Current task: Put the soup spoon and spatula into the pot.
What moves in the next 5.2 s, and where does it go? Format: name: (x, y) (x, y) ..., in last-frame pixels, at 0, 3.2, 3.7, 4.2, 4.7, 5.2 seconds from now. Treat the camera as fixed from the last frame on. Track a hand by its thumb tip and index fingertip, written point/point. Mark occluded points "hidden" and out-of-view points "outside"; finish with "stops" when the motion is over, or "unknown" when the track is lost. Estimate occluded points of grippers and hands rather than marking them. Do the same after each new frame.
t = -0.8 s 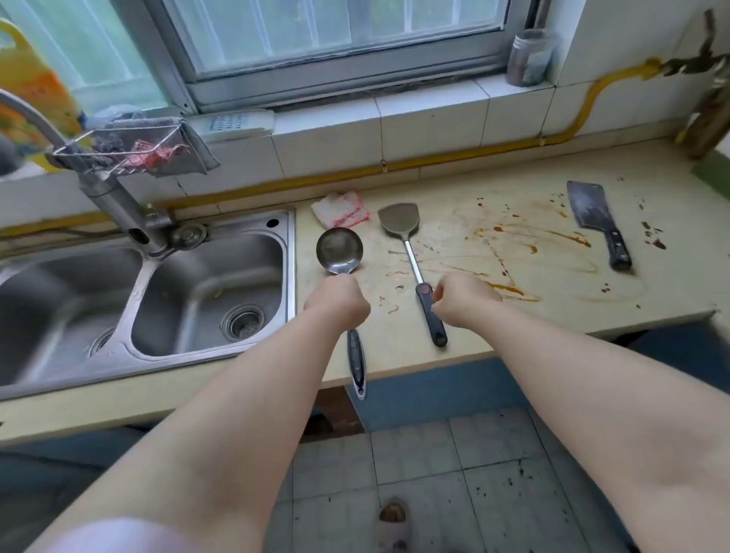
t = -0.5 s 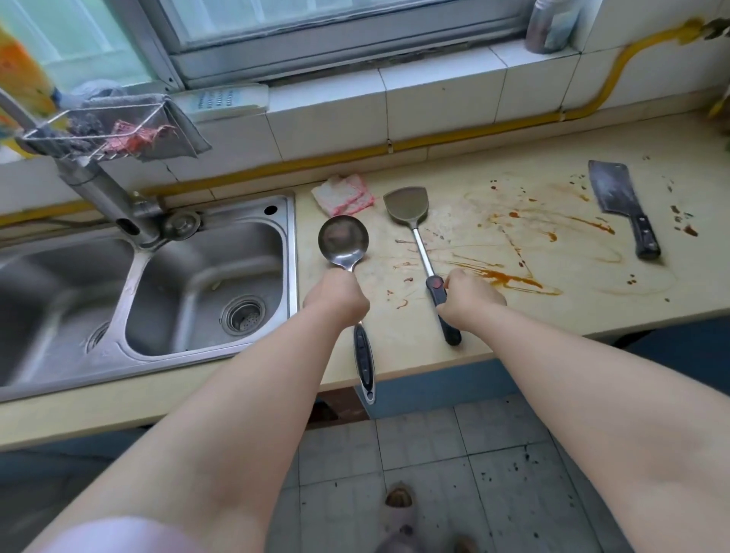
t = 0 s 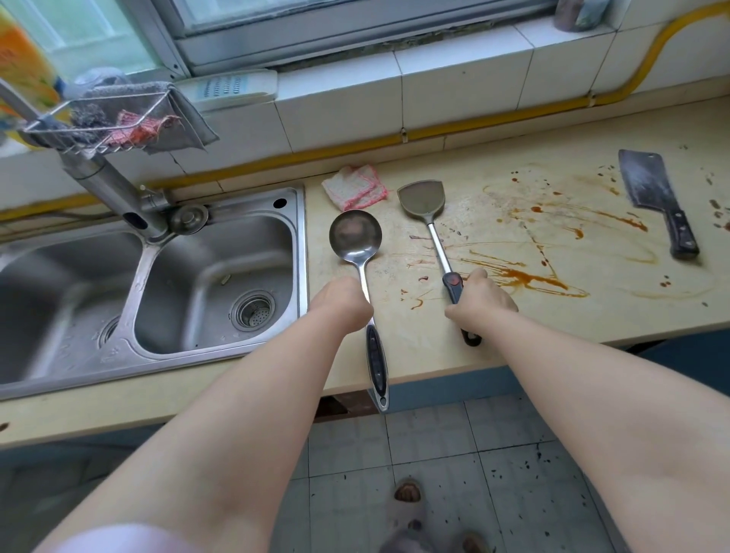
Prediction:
steel soup ladle with black handle: (360, 267) outside outside hidden hidden outside
metal spatula with black handle: (438, 247) outside hidden hidden hidden hidden
left hand: (351, 307)/(353, 308) outside unknown
right hand: (455, 306)/(474, 287) outside unknown

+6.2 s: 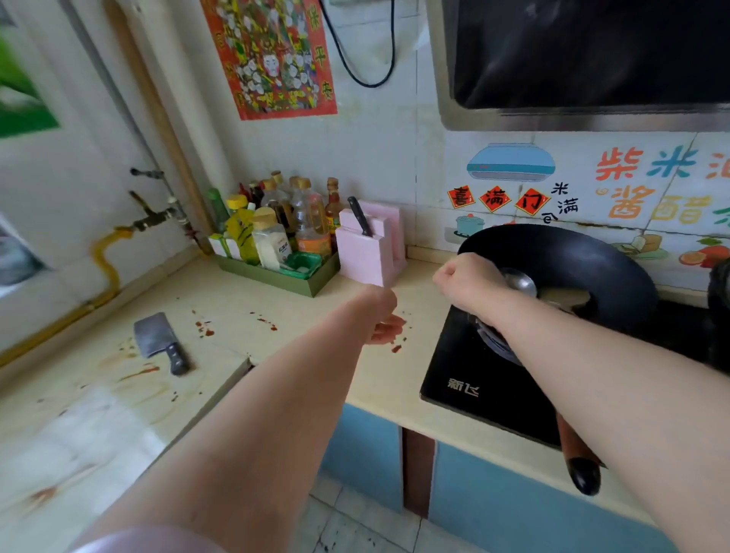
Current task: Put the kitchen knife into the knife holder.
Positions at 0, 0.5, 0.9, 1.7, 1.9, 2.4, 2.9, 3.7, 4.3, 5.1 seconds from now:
cleaver with black handle: (161, 340) (161, 340) (161, 340) (161, 340) (161, 340) (157, 343) (144, 325) (129, 301) (149, 298) (286, 238)
left hand: (389, 307)/(395, 317) (226, 358)/(238, 362) (88, 394)/(103, 398) (74, 381)/(91, 377) (88, 365)/(104, 362) (98, 356)/(111, 352) (82, 351)/(97, 347) (106, 303)/(117, 287) (144, 269)/(138, 278) (218, 223)/(236, 228)
right hand: (449, 277)/(446, 294) (289, 315)/(295, 324) (194, 352)/(205, 360) (166, 365)/(164, 362) (161, 361)/(172, 349) (164, 365)/(177, 346) (152, 333)/(171, 321) (111, 287)/(142, 277) (115, 269)/(123, 264) (269, 172)/(281, 166)

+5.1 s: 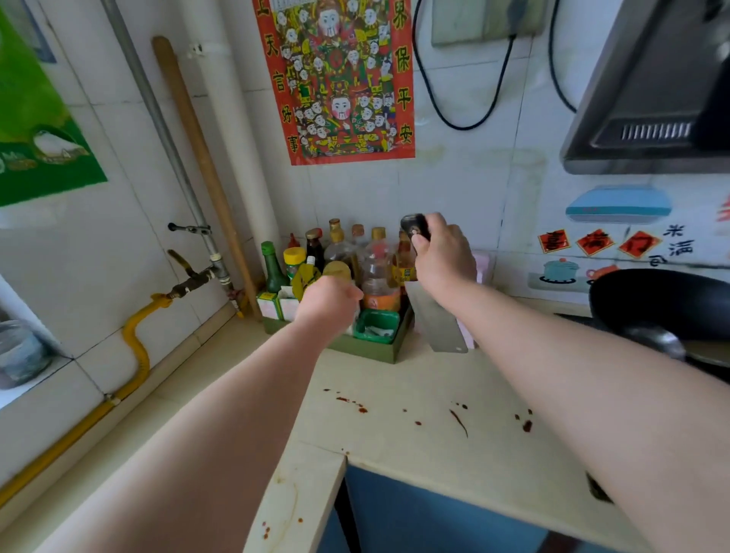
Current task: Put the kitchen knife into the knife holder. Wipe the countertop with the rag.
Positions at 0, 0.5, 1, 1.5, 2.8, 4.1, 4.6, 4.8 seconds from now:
cleaver with black handle: (432, 306) (478, 211) (464, 214) (466, 234) (471, 249) hidden hidden hidden
left hand: (342, 291)/(357, 295) (401, 229)/(417, 230) (393, 229)/(403, 236) (402, 238)/(415, 236) (357, 285)/(363, 291) outside outside outside
right hand: (420, 228)/(426, 220) (488, 158)/(487, 152) (475, 170)/(474, 165) (476, 203)/(476, 200) (415, 267)/(413, 268) outside outside outside

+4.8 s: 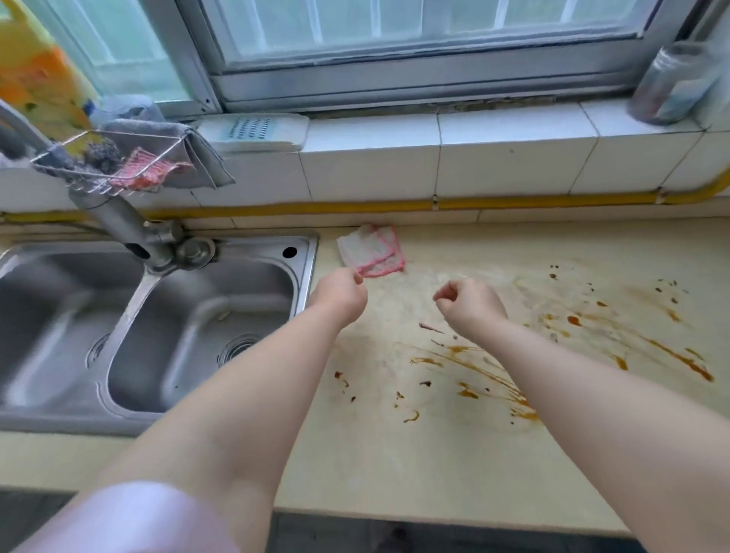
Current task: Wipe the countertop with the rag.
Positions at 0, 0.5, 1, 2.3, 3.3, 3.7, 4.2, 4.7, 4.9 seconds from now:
white rag with pink trim: (372, 251) (376, 248) (382, 300) (371, 456) (353, 342) (356, 286) (367, 271) (431, 287) (430, 283)
left hand: (355, 284)/(359, 278) (368, 258)/(369, 254) (360, 309)/(373, 309) (324, 380)/(342, 385) (349, 356)/(334, 314) (352, 296)/(343, 262) (398, 257)/(367, 231) (456, 263)/(453, 244) (360, 250)/(370, 227)
right hand: (445, 295)/(434, 299) (442, 276)/(431, 276) (418, 308)/(409, 305) (415, 431)/(415, 402) (356, 369)/(365, 325) (358, 306)/(370, 273) (465, 280)/(469, 259) (473, 274)/(472, 245) (403, 277)/(412, 253)

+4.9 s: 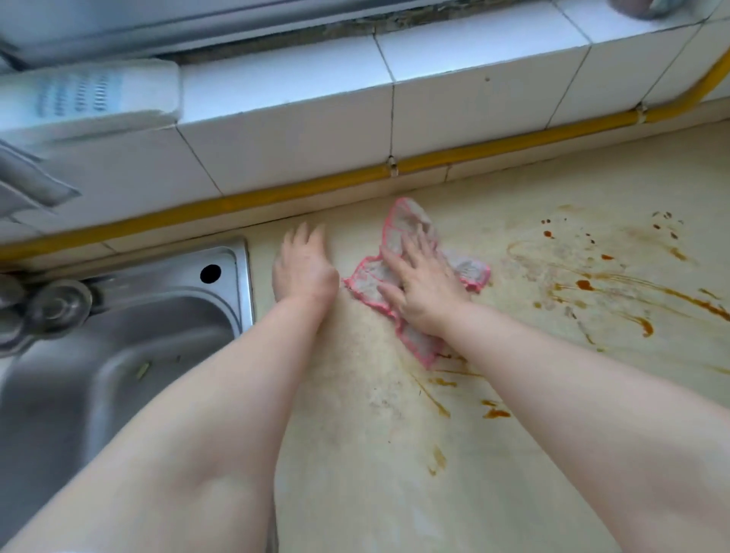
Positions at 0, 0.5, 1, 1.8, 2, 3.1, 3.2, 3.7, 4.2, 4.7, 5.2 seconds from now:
white rag with pink trim: (415, 279) (392, 265) (502, 287) (449, 336) (506, 353) (511, 412) (472, 406) (448, 460) (593, 454) (591, 463) (707, 448)
left hand: (312, 255)/(315, 218) (291, 268)/(311, 224) (297, 278)/(314, 237) (316, 328)/(318, 287) (337, 351)/(334, 313) (321, 443)/(321, 376) (293, 443)/(296, 376) (369, 406)/(369, 358) (478, 408)/(473, 355) (584, 406)/(543, 367) outside/(714, 376)
right hand: (379, 280)/(381, 242) (339, 283)/(347, 243) (451, 282)/(465, 247) (411, 363)/(411, 312) (468, 372)/(470, 318) (457, 434)/(465, 372) (420, 432)/(427, 369) (420, 511)/(408, 436) (565, 475)/(550, 410) outside/(700, 388) outside

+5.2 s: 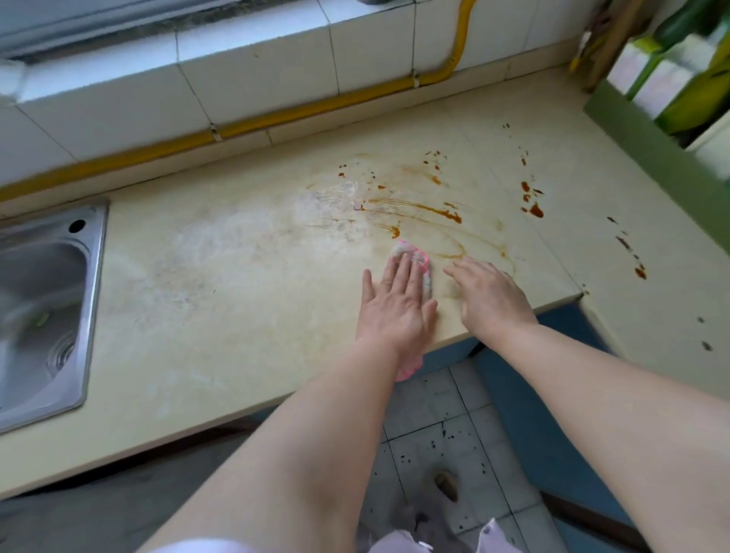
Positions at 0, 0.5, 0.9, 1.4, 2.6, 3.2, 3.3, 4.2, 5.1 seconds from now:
white rag with pink trim: (411, 306) (240, 327) (265, 261) (350, 221) (359, 181) (470, 216) (469, 232) (516, 278) (381, 271)
left hand: (432, 294)/(417, 254) (254, 296)/(218, 274) (282, 233)/(247, 215) (375, 197)/(346, 173) (381, 160)/(357, 138) (505, 206)/(496, 171) (503, 223)/(496, 188) (553, 264)/(531, 225) (405, 244)/(372, 216)
right hand: (470, 290)/(444, 257) (391, 280)/(377, 267) (379, 274)/(378, 271) (514, 238)/(496, 218) (529, 235)/(512, 210) (545, 245)/(528, 222) (542, 249)/(528, 225) (615, 294)/(593, 256) (527, 267)/(499, 236)

